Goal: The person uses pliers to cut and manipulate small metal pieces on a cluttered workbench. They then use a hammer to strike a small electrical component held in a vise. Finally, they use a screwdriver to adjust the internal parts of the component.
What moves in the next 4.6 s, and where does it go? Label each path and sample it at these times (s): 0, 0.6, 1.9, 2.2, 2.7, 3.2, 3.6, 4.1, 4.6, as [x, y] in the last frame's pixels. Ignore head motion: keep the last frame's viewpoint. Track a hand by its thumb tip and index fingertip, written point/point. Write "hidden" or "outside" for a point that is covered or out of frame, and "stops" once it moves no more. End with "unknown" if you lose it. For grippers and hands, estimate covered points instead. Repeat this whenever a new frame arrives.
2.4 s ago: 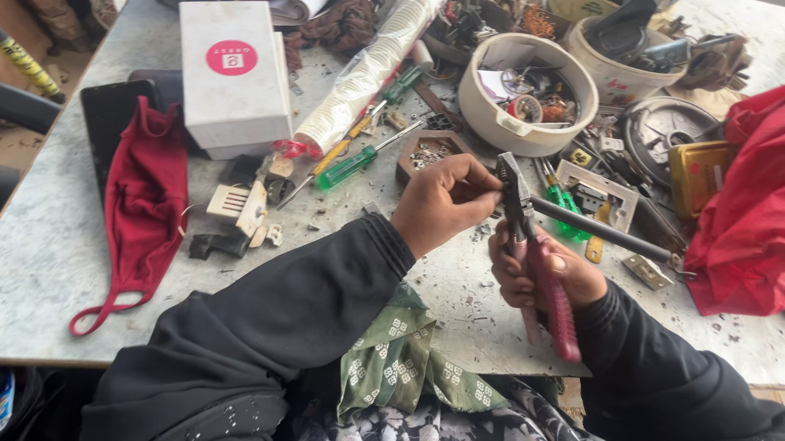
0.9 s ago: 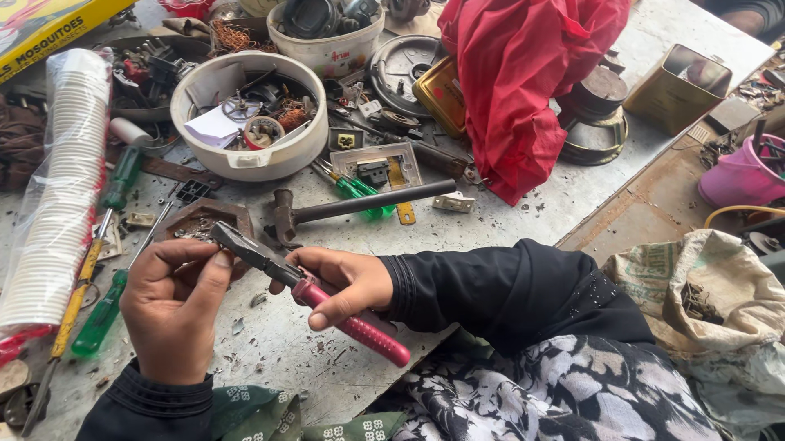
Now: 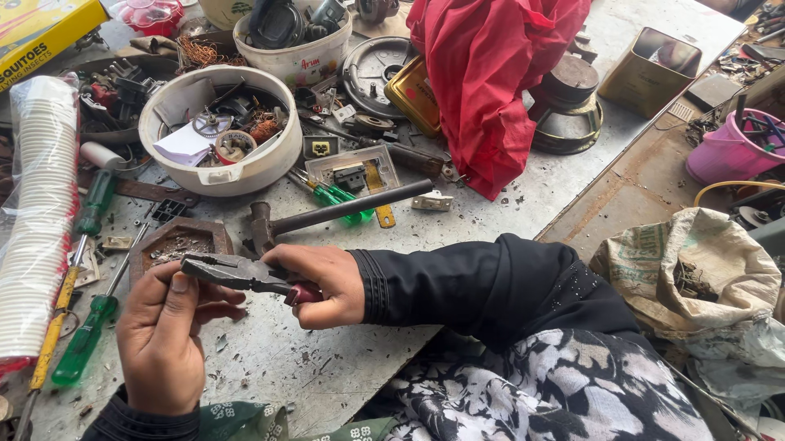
pliers with red-pink handles: [260, 277] [263, 280] [294, 297] [288, 306] stops
small metal electrical component: [185, 266] [190, 281] [258, 278] [273, 285] [277, 283] [268, 280] [271, 272] [256, 258] [255, 260]
left hand: [178, 281]/[204, 269] [188, 278]/[217, 281] [255, 289]/[251, 276] [265, 304]/[263, 286] [270, 305]/[267, 285] [261, 289]/[253, 272] [264, 282]/[259, 268] [260, 270]/[266, 259] [262, 268]/[262, 261]
right hand: [307, 306]/[267, 269] [304, 295]/[269, 256] [303, 296]/[277, 262] [287, 290]/[284, 274] [288, 292]/[281, 281] [284, 287]/[278, 272] [288, 280]/[275, 268] [274, 261]/[264, 247] [271, 262]/[261, 253]

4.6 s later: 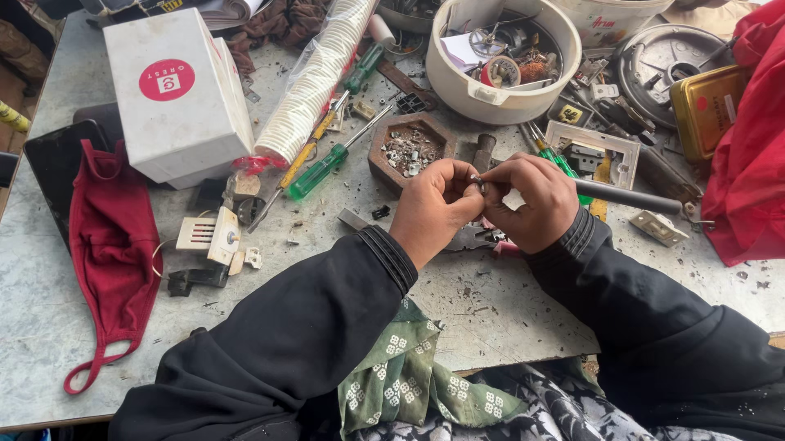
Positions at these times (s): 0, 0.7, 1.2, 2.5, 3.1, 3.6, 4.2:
hammer with dark metal handle: [581, 187] [581, 187] [581, 187] [580, 189] [556, 168] [536, 171] [537, 170]
small metal electrical component: [477, 183] [481, 182] [489, 198] [469, 168] [449, 150] [446, 156] [446, 158]
left hand: [479, 193]/[479, 187] [469, 185]/[477, 172] [483, 201]/[484, 186] [458, 174]/[462, 167] [439, 158]/[440, 151] [438, 161]/[435, 152] [440, 160]/[434, 156]
right hand: [489, 192]/[492, 180] [496, 193]/[487, 178] [491, 210]/[498, 200] [518, 193]/[511, 160] [517, 174]/[520, 135] [499, 182]/[501, 150] [504, 181]/[497, 147]

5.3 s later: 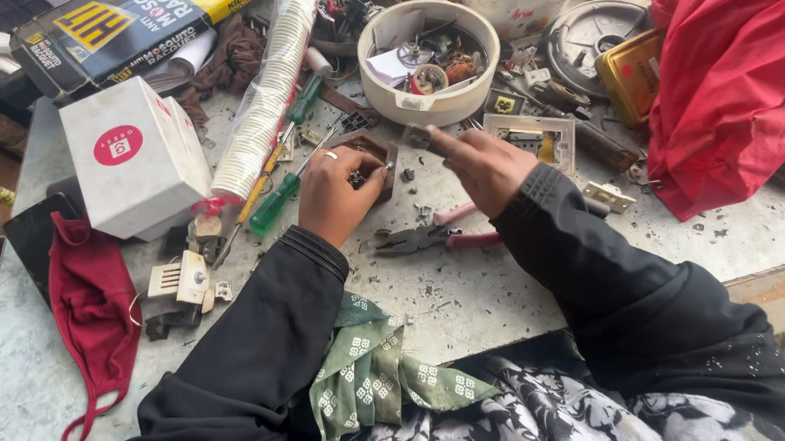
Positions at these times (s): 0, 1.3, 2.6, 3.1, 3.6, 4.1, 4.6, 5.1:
hammer with dark metal handle: [491, 165] [513, 156] stops
small metal electrical component: [388, 165] [434, 188] [439, 206] [437, 209] [433, 208] [432, 195] stops
left hand: [380, 170]/[375, 167] [427, 191]/[425, 179] [425, 203]/[426, 201] [430, 205]/[423, 202] [427, 205]/[424, 209] [425, 199]/[434, 210] [432, 208]/[441, 202] [429, 205]/[439, 202]
right hand: [456, 169]/[437, 134] [441, 202]/[440, 189] [450, 218]/[444, 201] [453, 215]/[446, 213] [446, 219]/[443, 204] [445, 203]/[441, 188] [452, 203]/[433, 191] [442, 208]/[433, 193]

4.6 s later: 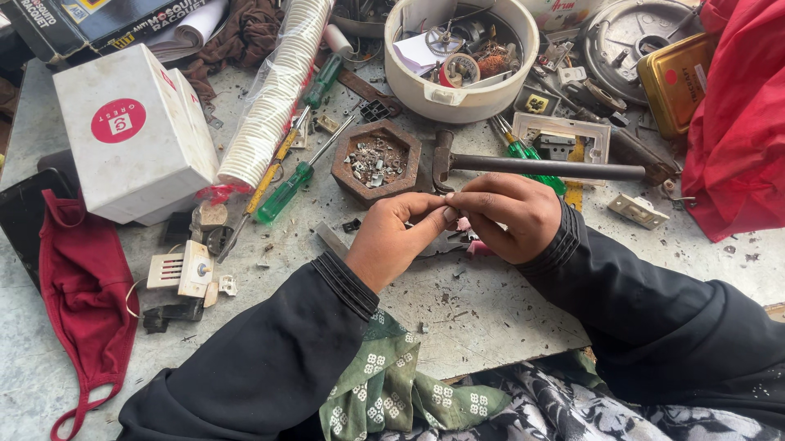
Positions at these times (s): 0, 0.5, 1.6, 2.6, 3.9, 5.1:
small metal electrical component: [448, 198] [446, 198] [449, 201] [454, 202] [457, 191] [451, 182]
left hand: [451, 215]/[460, 209] [447, 211]/[457, 209] [441, 208]/[447, 200] [443, 206]/[445, 200] [453, 203]/[447, 188] [443, 192]/[440, 182]
right hand: [473, 212]/[454, 199] [462, 216]/[454, 201] [463, 209]/[460, 194] [469, 205]/[470, 192] [467, 198]/[466, 184] [463, 187]/[446, 176]

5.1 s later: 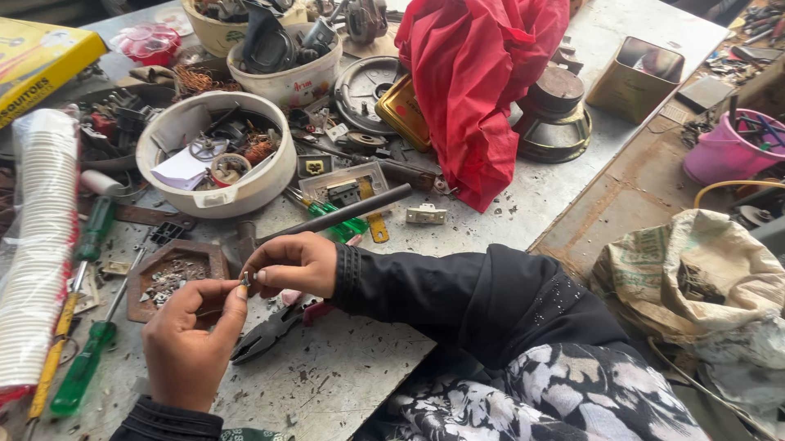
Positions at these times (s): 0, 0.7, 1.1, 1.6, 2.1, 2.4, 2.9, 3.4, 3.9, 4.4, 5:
hammer with dark metal handle: [321, 222] [321, 222] [321, 222] [321, 222] [321, 222] [321, 222] [321, 222] [321, 222] [322, 229] [335, 200] [376, 179]
left hand: [241, 292]/[236, 285] [194, 306]/[185, 308] [176, 296]/[166, 290] [164, 293]/[160, 289] [154, 305]/[150, 296] [143, 302]/[151, 291] [119, 309]/[113, 302] [143, 326]/[134, 324] [178, 368]/[148, 369] [182, 389]/[167, 368] [264, 374]/[237, 352]
right hand: [259, 278]/[244, 275] [284, 270]/[272, 275] [273, 304]/[253, 307] [262, 296]/[238, 295] [260, 310]/[240, 313] [264, 189]/[231, 185] [277, 260]/[250, 249] [281, 257]/[251, 245] [285, 262]/[251, 246] [281, 228]/[259, 228] [330, 201]/[300, 173]

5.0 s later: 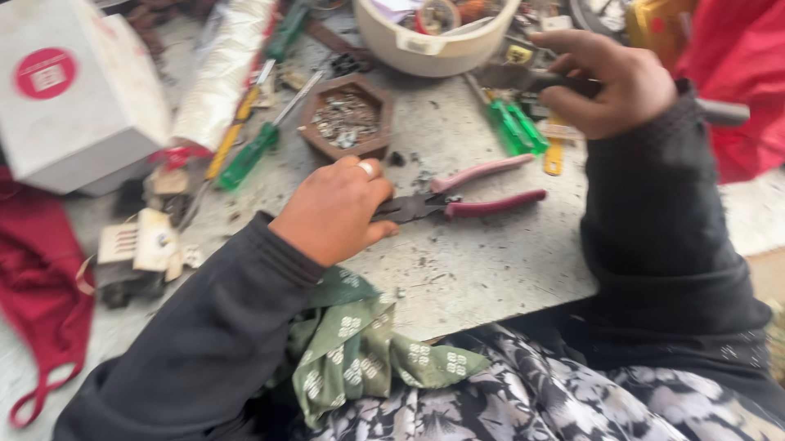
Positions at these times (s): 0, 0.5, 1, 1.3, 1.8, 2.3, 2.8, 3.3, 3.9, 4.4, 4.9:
pliers with red-pink handles: [439, 201] [463, 212] [447, 176] [446, 181] [455, 179] [450, 199] stops
hammer with dark metal handle: [607, 93] [598, 106] [531, 138] [534, 128] stops
rusty hexagonal dish of metal bits: [347, 118] [347, 118] [347, 118] [347, 118] [347, 118] [347, 118] [364, 123] [381, 131] stops
plastic sleeve of paper cups: [221, 61] [221, 61] [221, 61] [221, 61] [221, 61] [221, 61] [221, 61] [203, 26] outside outside outside
screwdriver with translucent green handle: [266, 134] [266, 134] [266, 134] [266, 134] [266, 134] [266, 134] [266, 134] [253, 118] [273, 105] [275, 118] [275, 118]
thin yellow screwdriver: [229, 138] [229, 138] [229, 138] [229, 138] [229, 138] [229, 138] [229, 138] hidden hidden [266, 98] [258, 128]
left hand: [393, 235]/[379, 200] [420, 246]/[404, 219] [398, 190]/[384, 180] [398, 192]/[384, 184] [407, 201]/[395, 183] [378, 170]/[365, 126] [376, 156]/[335, 87] [270, 131]/[230, 80] [284, 121]/[247, 103] [243, 79]/[257, 69] [247, 50]/[224, 32]
right hand: [552, 93]/[543, 38] [530, 112]/[519, 61] [493, 139]/[479, 116] [482, 164]/[473, 157] [452, 239]/[434, 228] [477, 109]/[466, 69] [470, 150]/[451, 104] [475, 153]/[452, 106] [483, 157]/[457, 109] [470, 153]/[448, 106] [478, 152]/[455, 103]

